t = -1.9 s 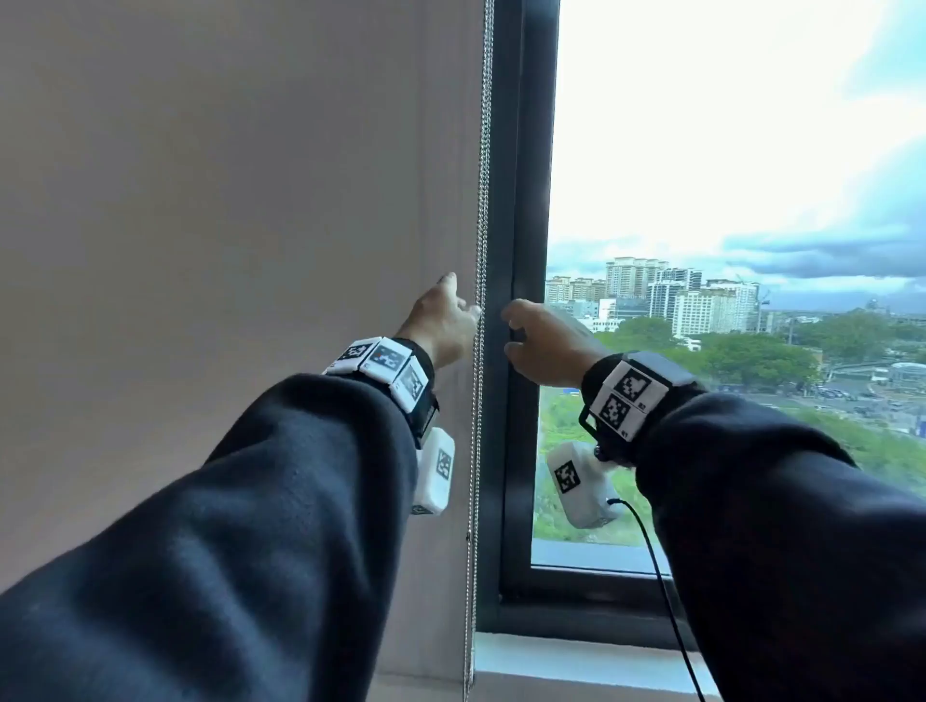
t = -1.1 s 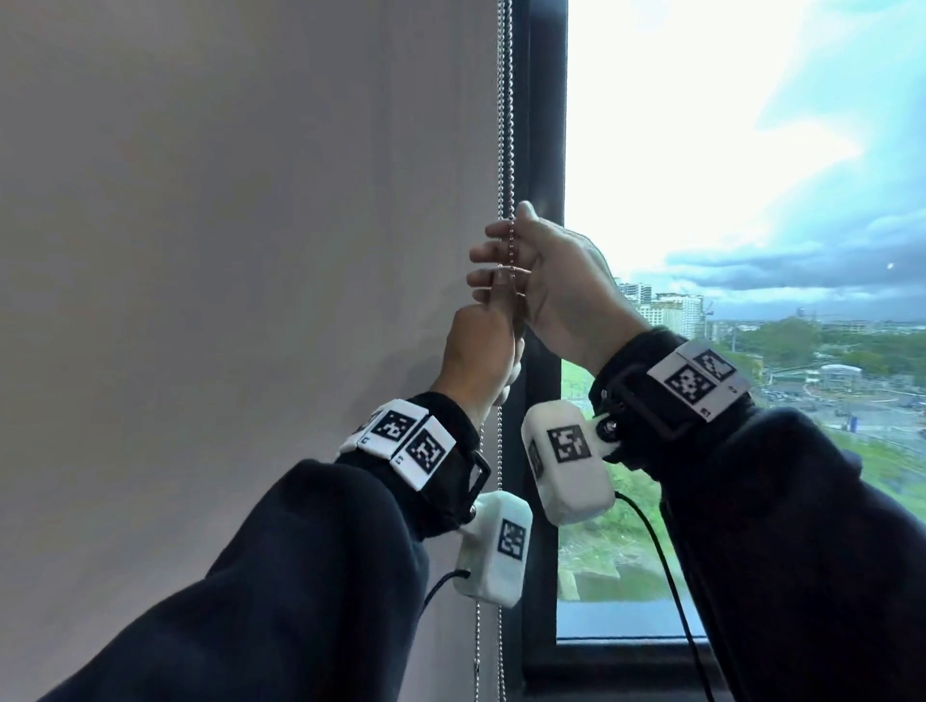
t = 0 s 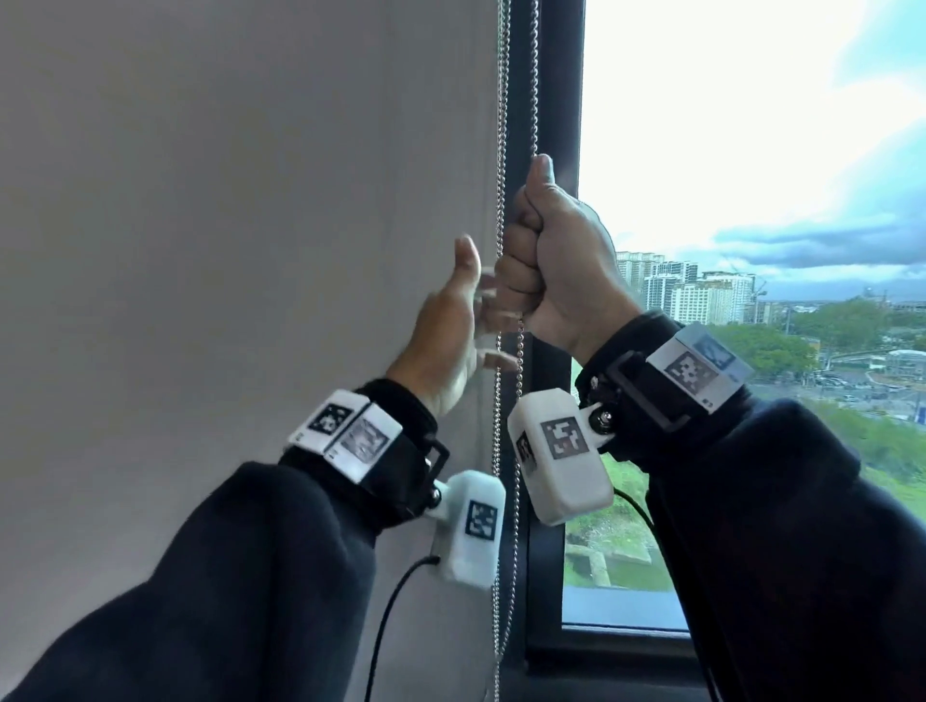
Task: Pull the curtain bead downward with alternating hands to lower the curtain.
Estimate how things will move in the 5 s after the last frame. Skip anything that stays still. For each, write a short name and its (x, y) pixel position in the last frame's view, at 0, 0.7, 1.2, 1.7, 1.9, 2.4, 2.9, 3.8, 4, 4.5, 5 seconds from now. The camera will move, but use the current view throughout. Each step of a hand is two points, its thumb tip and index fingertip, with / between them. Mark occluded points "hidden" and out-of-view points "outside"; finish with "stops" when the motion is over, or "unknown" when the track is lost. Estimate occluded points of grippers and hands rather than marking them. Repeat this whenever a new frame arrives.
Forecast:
metal bead chain with stopper: (524, 311) (513, 309) (515, 281) (495, 307) (503, 304) (513, 326) (514, 303) (513, 270) (520, 268) (515, 311) (508, 290)
gray roller blind: (252, 340) (267, 316) (241, 288) (231, 296) (239, 281) (269, 279) (252, 245) (217, 169) (222, 132) (268, 129) (240, 82)
left hand: (464, 238)/(520, 291) (514, 148)/(503, 214) (524, 218)/(524, 274) (470, 283)/(493, 321) (447, 227)/(496, 273) (521, 149)/(560, 203) (525, 151)/(496, 220) (456, 188)/(494, 225) (498, 108)/(540, 163) (520, 159)/(500, 225) (513, 240)/(492, 310)
right hand: (542, 158)/(545, 226) (529, 306)/(506, 373) (558, 69)/(483, 141) (523, 149)/(525, 222) (523, 193)/(516, 266) (522, 300)/(532, 367) (605, 224)/(540, 285) (529, 141)/(535, 214) (532, 172)/(548, 249) (520, 321)/(530, 387) (557, 124)/(483, 190)

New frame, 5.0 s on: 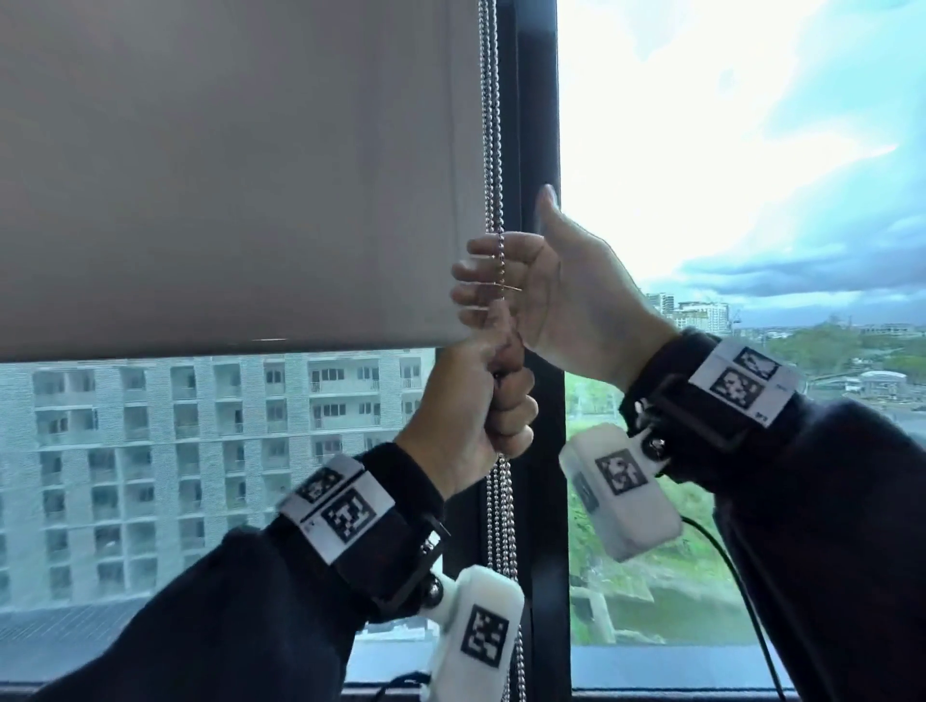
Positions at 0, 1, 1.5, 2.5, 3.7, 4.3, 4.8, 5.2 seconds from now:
metal bead chain with stopper: (503, 347) (506, 370) (528, 365) (503, 339) (524, 333) (505, 317) (493, 267) (519, 220)
gray roller blind: (240, 177) (235, 153) (295, 140) (209, 84) (251, 34) (186, 0) outside outside
left hand: (506, 299)/(488, 369) (466, 250)/(505, 273) (534, 232)/(515, 298) (518, 348)/(510, 408) (519, 171)/(517, 242) (520, 289)/(500, 356) (435, 179)/(478, 227) (511, 91)/(552, 132)
right hand: (544, 190)/(474, 251) (526, 268)/(514, 349) (521, 365)/(540, 436) (509, 162)/(512, 234) (561, 318)/(530, 370) (500, 127)/(467, 196) (509, 111)/(517, 188) (523, 189)/(540, 269)

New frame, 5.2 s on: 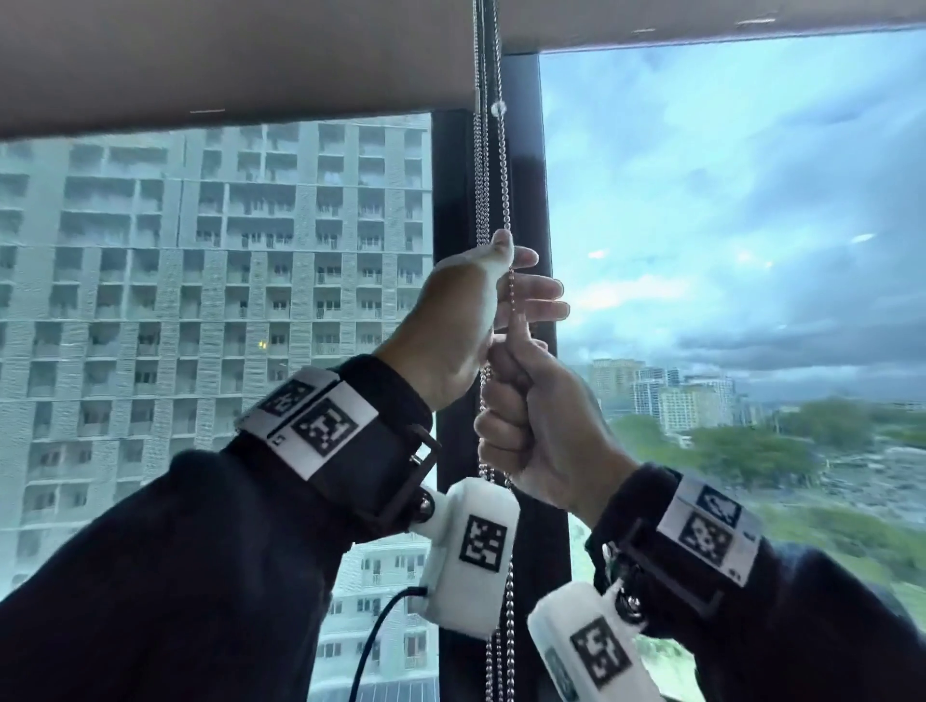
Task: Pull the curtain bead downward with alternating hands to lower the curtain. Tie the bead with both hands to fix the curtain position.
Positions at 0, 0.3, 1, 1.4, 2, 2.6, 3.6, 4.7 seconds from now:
metal bead chain with stopper: (512, 340) (508, 352) (506, 306) (490, 306) (500, 332) (504, 350) (504, 342) (514, 344)
gray roller blind: (237, 62) (268, 77) (210, 43) (187, 27) outside outside outside outside
left hand: (502, 236)/(539, 265) (517, 249)/(531, 269) (512, 286)/(516, 297) (496, 285)/(488, 316) (517, 333)/(510, 373) (520, 362)/(517, 409) (490, 341)/(474, 292) (523, 251)/(497, 335)
right hand: (515, 312)/(532, 384) (500, 360)/(530, 413) (492, 204)/(463, 255) (482, 196)/(452, 218) (489, 202)/(492, 234) (496, 241)/(496, 274) (484, 303)/(480, 344) (593, 301)/(594, 334)

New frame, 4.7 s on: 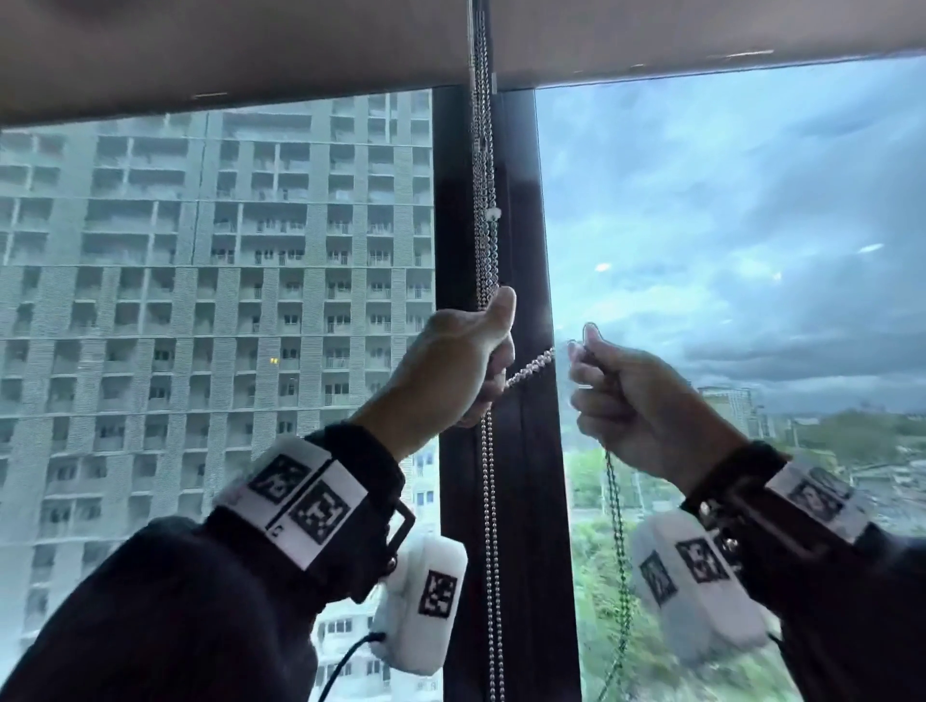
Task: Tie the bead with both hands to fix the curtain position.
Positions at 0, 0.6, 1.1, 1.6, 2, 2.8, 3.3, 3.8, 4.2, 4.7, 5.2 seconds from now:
metal bead chain with stopper: (506, 369) (512, 353) (520, 364) (510, 380) (523, 402) (533, 408) (534, 421) (513, 395) (518, 398) (537, 422) (490, 447)
left hand: (511, 284)/(488, 362) (477, 366)/(472, 338) (500, 307)/(499, 335) (499, 414)/(515, 414) (542, 382)/(533, 407) (506, 368)/(511, 390) (488, 380)/(478, 410) (470, 425)/(414, 473) (479, 503)/(447, 552) (496, 533)/(493, 537) (503, 369)/(508, 415)
right hand: (582, 326)/(583, 358) (515, 317)/(513, 344) (521, 328)/(526, 358) (551, 364)/(553, 400) (500, 425)/(497, 416) (568, 405)/(562, 403) (563, 405)/(536, 419) (579, 375)/(548, 380) (563, 361)/(539, 357) (530, 404)/(519, 401) (488, 431)/(476, 484)

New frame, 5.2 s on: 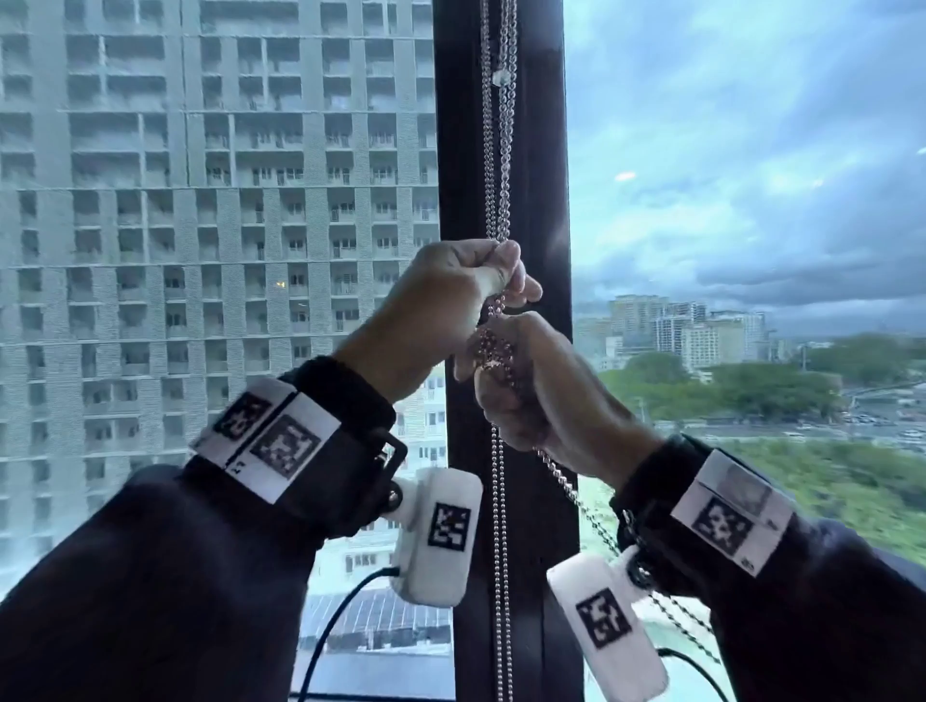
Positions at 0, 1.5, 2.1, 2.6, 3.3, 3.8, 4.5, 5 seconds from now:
metal bead chain with stopper: (498, 333) (500, 317) (482, 309) (485, 314) (498, 322) (512, 316) (518, 316) (535, 343)
left hand: (514, 245)/(519, 296) (518, 335)/(523, 306) (448, 267)/(475, 294) (497, 312)/(501, 322) (500, 320)/(499, 337) (464, 268)/(468, 298) (471, 346)/(448, 386) (532, 432)/(500, 466)
right hand: (496, 317)/(483, 372) (503, 291)/(495, 314) (481, 301)/(472, 322) (506, 298)/(513, 334) (489, 336)/(519, 382) (538, 327)/(541, 364) (558, 303)/(550, 338) (549, 310)/(521, 306)

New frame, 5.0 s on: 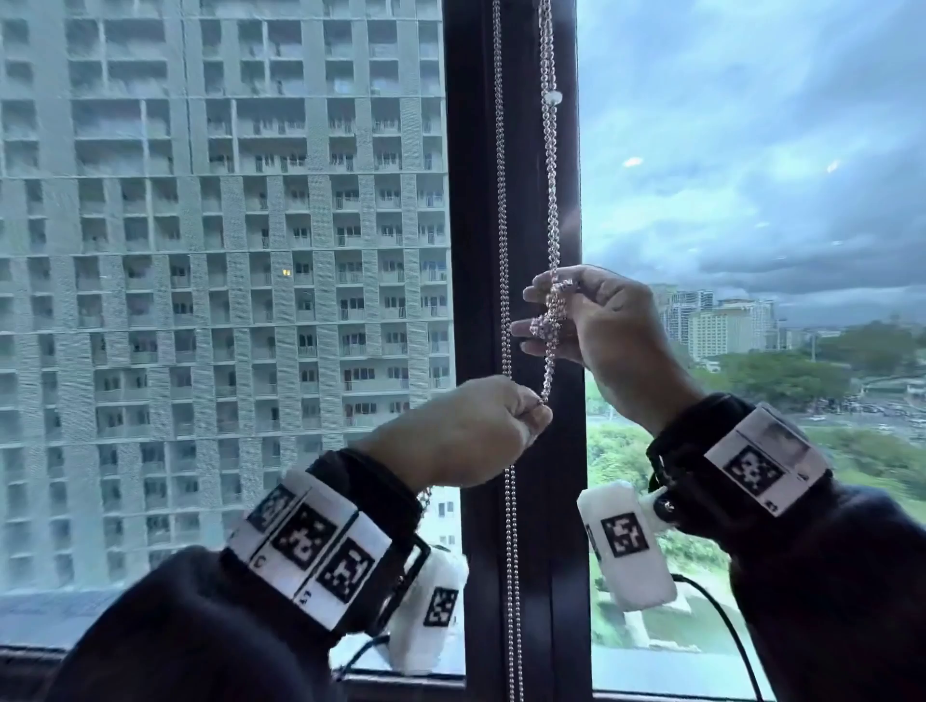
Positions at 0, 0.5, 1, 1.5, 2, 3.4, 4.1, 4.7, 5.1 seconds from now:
metal bead chain with stopper: (548, 326) (555, 343) (514, 369) (506, 385) (495, 387) (488, 383) (509, 294) (503, 326) (500, 308)
left hand: (546, 414)/(515, 446) (525, 410)/(514, 444) (539, 278)/(546, 304) (502, 223)/(503, 253) (505, 233)/(512, 287) (487, 291)/(514, 309) (510, 310)/(494, 352) (487, 293)/(497, 297) (475, 301)/(480, 265)
right hand: (562, 294)/(534, 289) (526, 283)/(552, 331) (494, 348)/(494, 386) (490, 360)/(492, 399) (486, 367)/(493, 426) (491, 427)/(506, 472) (517, 260)/(496, 282) (505, 263)/(498, 280) (516, 266)/(510, 286)

